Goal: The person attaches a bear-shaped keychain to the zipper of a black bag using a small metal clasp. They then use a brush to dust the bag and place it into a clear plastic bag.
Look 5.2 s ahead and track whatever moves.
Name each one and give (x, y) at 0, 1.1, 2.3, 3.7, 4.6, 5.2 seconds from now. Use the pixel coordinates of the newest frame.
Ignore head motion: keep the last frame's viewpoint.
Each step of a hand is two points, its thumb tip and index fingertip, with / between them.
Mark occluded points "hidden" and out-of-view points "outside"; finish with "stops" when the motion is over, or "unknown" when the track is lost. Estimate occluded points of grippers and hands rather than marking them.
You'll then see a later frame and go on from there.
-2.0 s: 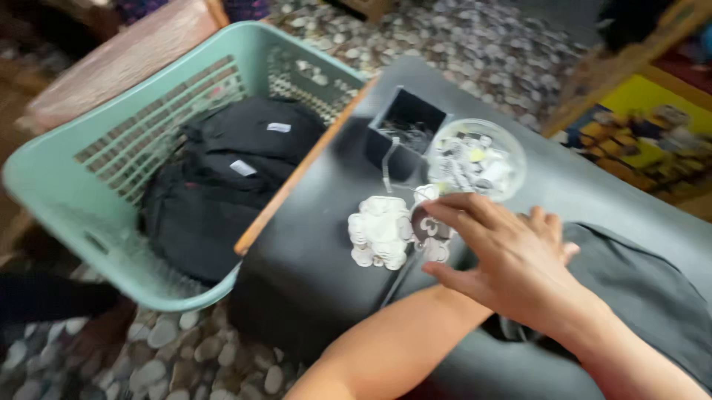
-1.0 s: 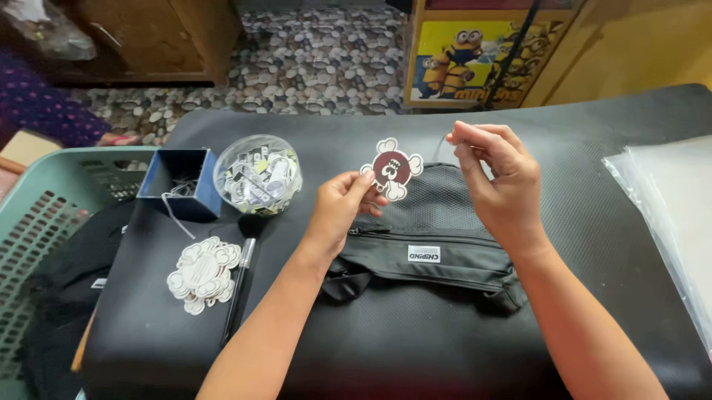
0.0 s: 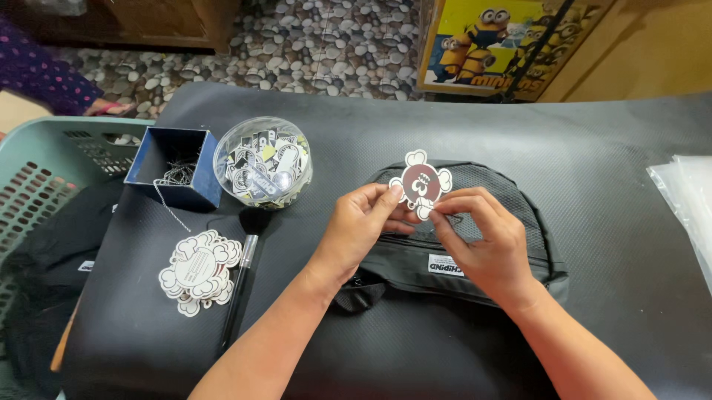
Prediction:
maroon and white keychain tag: (421, 183) (425, 186) (426, 201) (404, 226) (399, 235) (396, 237)
small metal ball chain: (447, 216) (440, 227) (424, 219) (399, 247) (359, 268) (360, 274)
left hand: (400, 185)/(411, 197) (412, 192)/(419, 199) (424, 219)/(423, 208) (379, 253)/(376, 253) (342, 283)/(341, 269) (345, 280)/(342, 278)
right hand: (432, 210)/(438, 211) (433, 217)/(435, 220) (430, 219)/(434, 226) (418, 241)/(423, 246) (386, 271)/(377, 269) (374, 285)/(374, 273)

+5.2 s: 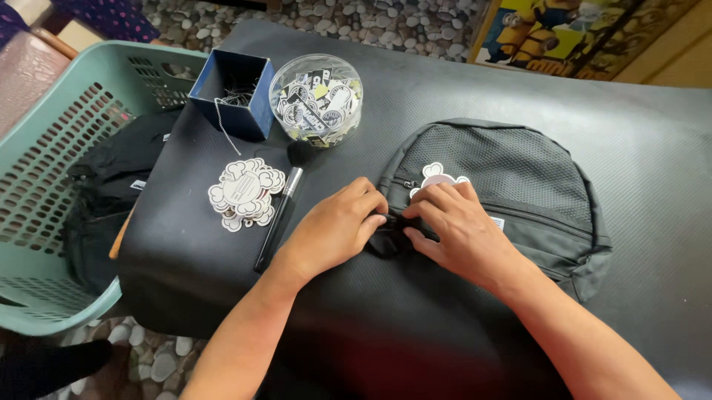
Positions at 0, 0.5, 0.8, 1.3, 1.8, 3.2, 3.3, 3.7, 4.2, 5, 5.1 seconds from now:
right hand: (408, 231)/(411, 218) (401, 227)/(405, 212) (395, 223)/(400, 218) (400, 222)/(401, 221) (399, 217)/(405, 213) (399, 217)/(406, 215) (399, 217)/(406, 216) (397, 220)/(405, 218) stops

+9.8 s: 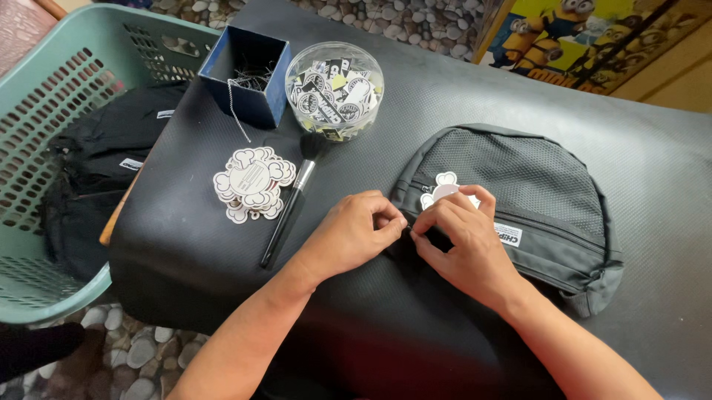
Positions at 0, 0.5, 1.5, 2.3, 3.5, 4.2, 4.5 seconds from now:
small metal ball chain: hidden hidden hidden hidden (418, 226) (430, 220) (434, 218)
left hand: (404, 225)/(398, 229) (402, 225)/(399, 229) (402, 231)/(395, 232) (400, 234)/(401, 233) (405, 219)/(396, 222) (423, 220)/(416, 220) (428, 227)/(422, 226)
right hand: (414, 234)/(422, 231) (411, 233)/(420, 229) (410, 231)/(414, 228) (412, 233)/(416, 236) (469, 241)/(475, 229) (471, 215)/(467, 221) (468, 205)/(465, 213)

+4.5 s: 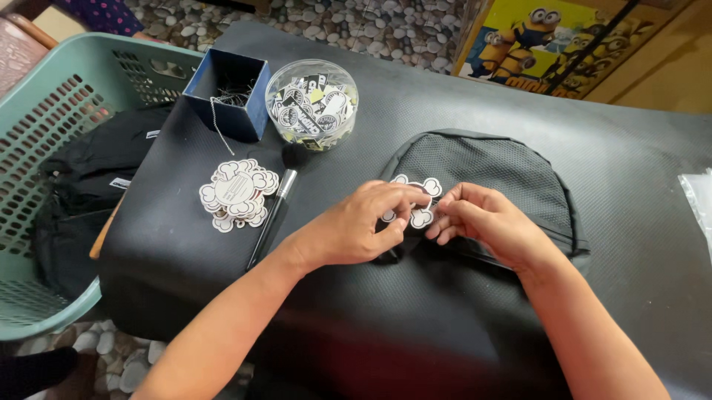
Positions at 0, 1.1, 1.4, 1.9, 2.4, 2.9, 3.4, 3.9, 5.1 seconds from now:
small metal ball chain: (408, 217) (423, 207) (422, 209) (416, 203) (415, 200) (410, 204) (408, 206) (428, 188) (426, 193)
left hand: (401, 224)/(396, 224) (419, 191)/(409, 192) (428, 185)/(420, 188) (421, 184)/(421, 163) (423, 180)/(420, 162) (424, 183)/(421, 164) (425, 185)/(426, 165) (428, 190)/(428, 185) (420, 200)/(416, 196)
right hand: (441, 204)/(440, 212) (437, 209)/(430, 203) (445, 196)/(438, 188) (432, 197)/(433, 189) (440, 190)/(443, 173) (436, 185)/(440, 160) (435, 185)/(433, 182) (441, 180)/(439, 173) (453, 184)/(446, 191)

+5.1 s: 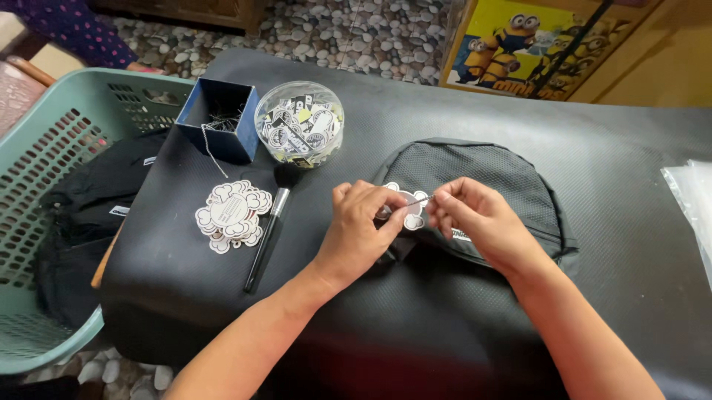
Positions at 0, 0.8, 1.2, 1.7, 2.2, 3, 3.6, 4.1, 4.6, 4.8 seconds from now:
small metal ball chain: (414, 203) (406, 197) (404, 198) (401, 201) (405, 206) stops
left hand: (409, 211)/(404, 207) (401, 213)/(397, 210) (397, 211)/(392, 208) (395, 210)/(393, 202) (404, 210)/(394, 204) (400, 209)/(391, 202) (396, 212)/(386, 199) stops
right hand: (440, 193)/(434, 200) (434, 195)/(428, 197) (410, 213)/(411, 207) (406, 211)/(408, 210) (405, 215)/(404, 213) (403, 224)/(402, 218) (405, 214)/(411, 208) (409, 208)/(414, 207) stops

